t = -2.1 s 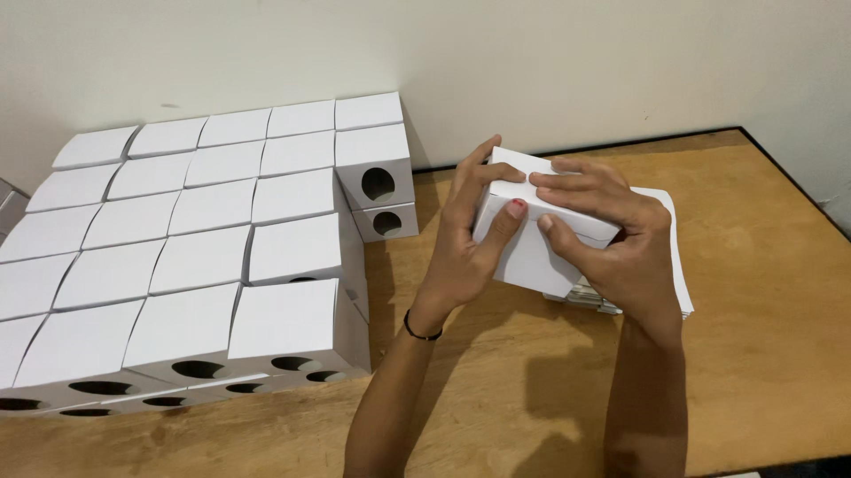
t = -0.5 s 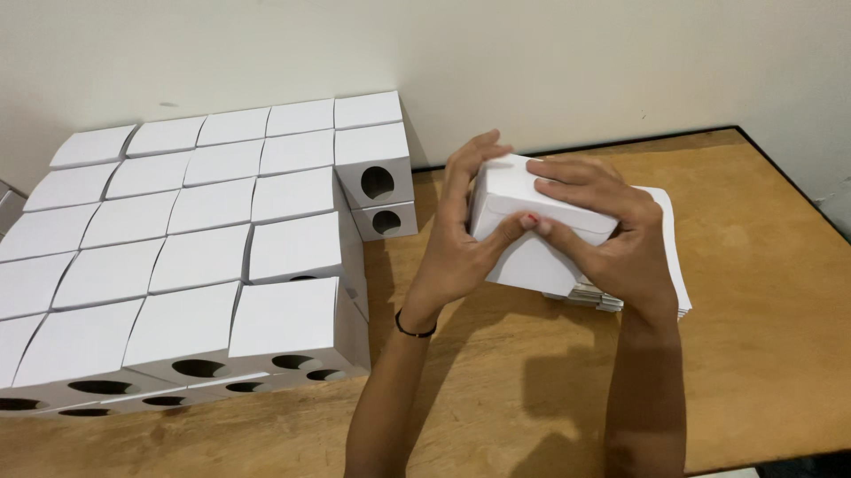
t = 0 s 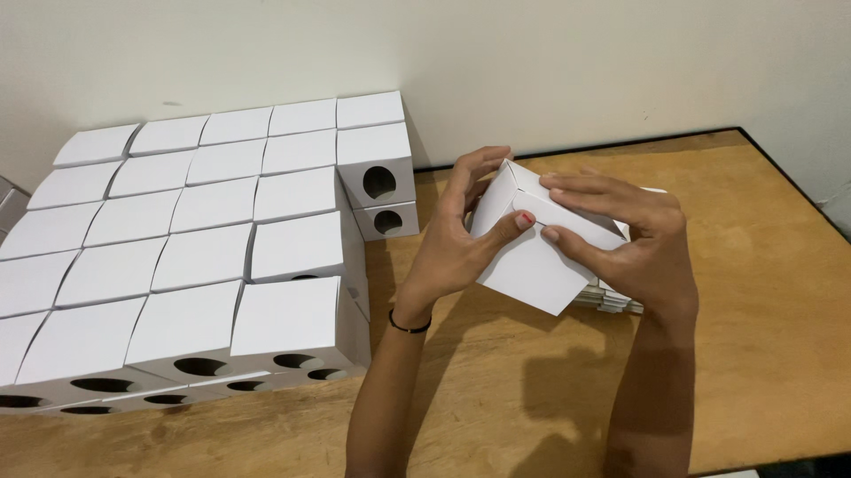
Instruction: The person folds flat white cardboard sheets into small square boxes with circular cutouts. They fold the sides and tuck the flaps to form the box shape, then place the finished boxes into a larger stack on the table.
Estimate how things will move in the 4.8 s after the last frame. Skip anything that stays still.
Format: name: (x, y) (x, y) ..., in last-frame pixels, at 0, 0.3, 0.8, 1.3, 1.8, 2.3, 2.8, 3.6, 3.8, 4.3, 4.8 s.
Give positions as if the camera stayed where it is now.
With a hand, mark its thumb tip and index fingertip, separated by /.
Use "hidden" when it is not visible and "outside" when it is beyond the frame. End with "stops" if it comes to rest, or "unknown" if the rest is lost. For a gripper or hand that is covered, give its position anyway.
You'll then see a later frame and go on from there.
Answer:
white cardboard box with round cutout: (543, 239) (542, 248) (542, 248) (538, 251) (535, 242) (539, 201) (539, 188) (465, 204) (435, 238) (395, 254) (386, 241)
left hand: (530, 215)/(508, 154) (531, 221)/(520, 163) (528, 222)/(522, 164) (520, 213)/(522, 169) (513, 202)/(522, 188) (479, 178)/(475, 145) (517, 221)/(487, 132) (444, 246)/(428, 213) (438, 272)/(401, 246) (419, 299)/(368, 278) (413, 304)/(368, 271)
right hand: (543, 228)/(553, 197) (561, 217)/(563, 187) (569, 217)/(560, 192) (569, 218)/(556, 197) (568, 248)/(539, 199) (569, 215)/(583, 157) (595, 195)/(618, 122) (449, 247)/(499, 172) (443, 269)/(459, 209) (427, 270)/(418, 239) (416, 260)/(421, 222)

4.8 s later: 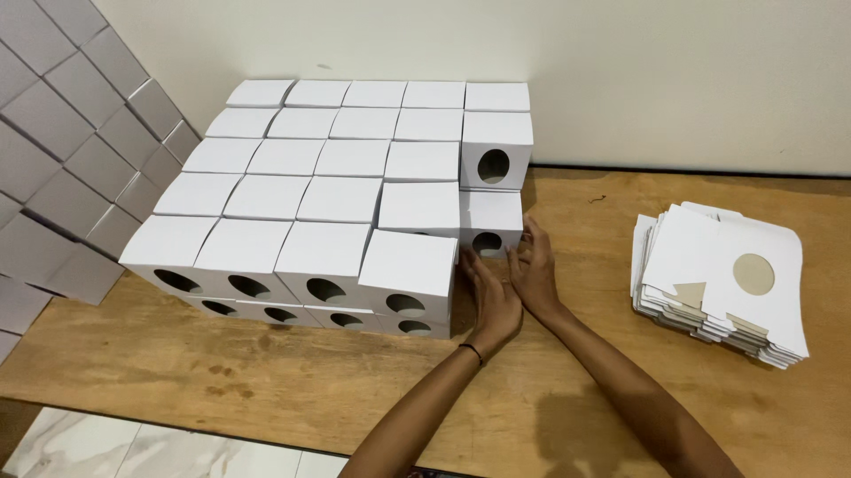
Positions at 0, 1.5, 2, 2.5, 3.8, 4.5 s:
flat white cardboard box blank: (727, 272) (727, 272) (727, 272) (727, 272) (727, 272) (723, 254)
white cardboard box with round cutout: (407, 274) (408, 273) (409, 270) (407, 269) (427, 254) (427, 254)
left hand: (505, 286)/(469, 247) (467, 332)/(466, 308) (465, 327)/(460, 300) (466, 327)/(456, 301) (642, 278)/(644, 262) (695, 250)/(652, 223)
right hand: (511, 248)/(526, 213) (469, 266)/(463, 225) (456, 273)/(459, 226) (451, 275)/(459, 227) (694, 260)/(700, 234) (748, 277)/(779, 278)

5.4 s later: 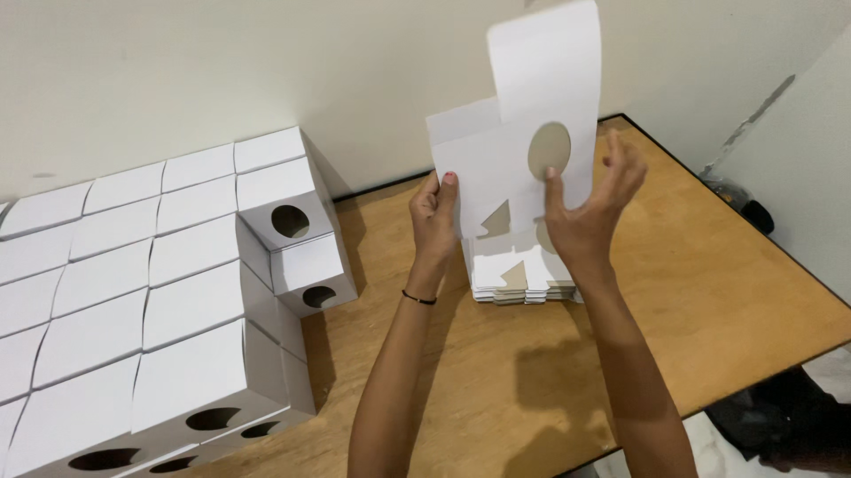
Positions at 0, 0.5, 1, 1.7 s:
flat white cardboard box blank: (519, 159) (482, 161) (482, 208) (490, 165)
left hand: (448, 170)/(460, 161) (473, 239)/(473, 184) (467, 240)/(445, 132) (397, 166)/(421, 182)
right hand: (555, 169)/(612, 130) (449, 244)/(479, 149) (484, 313)/(468, 202) (503, 169)/(523, 158)

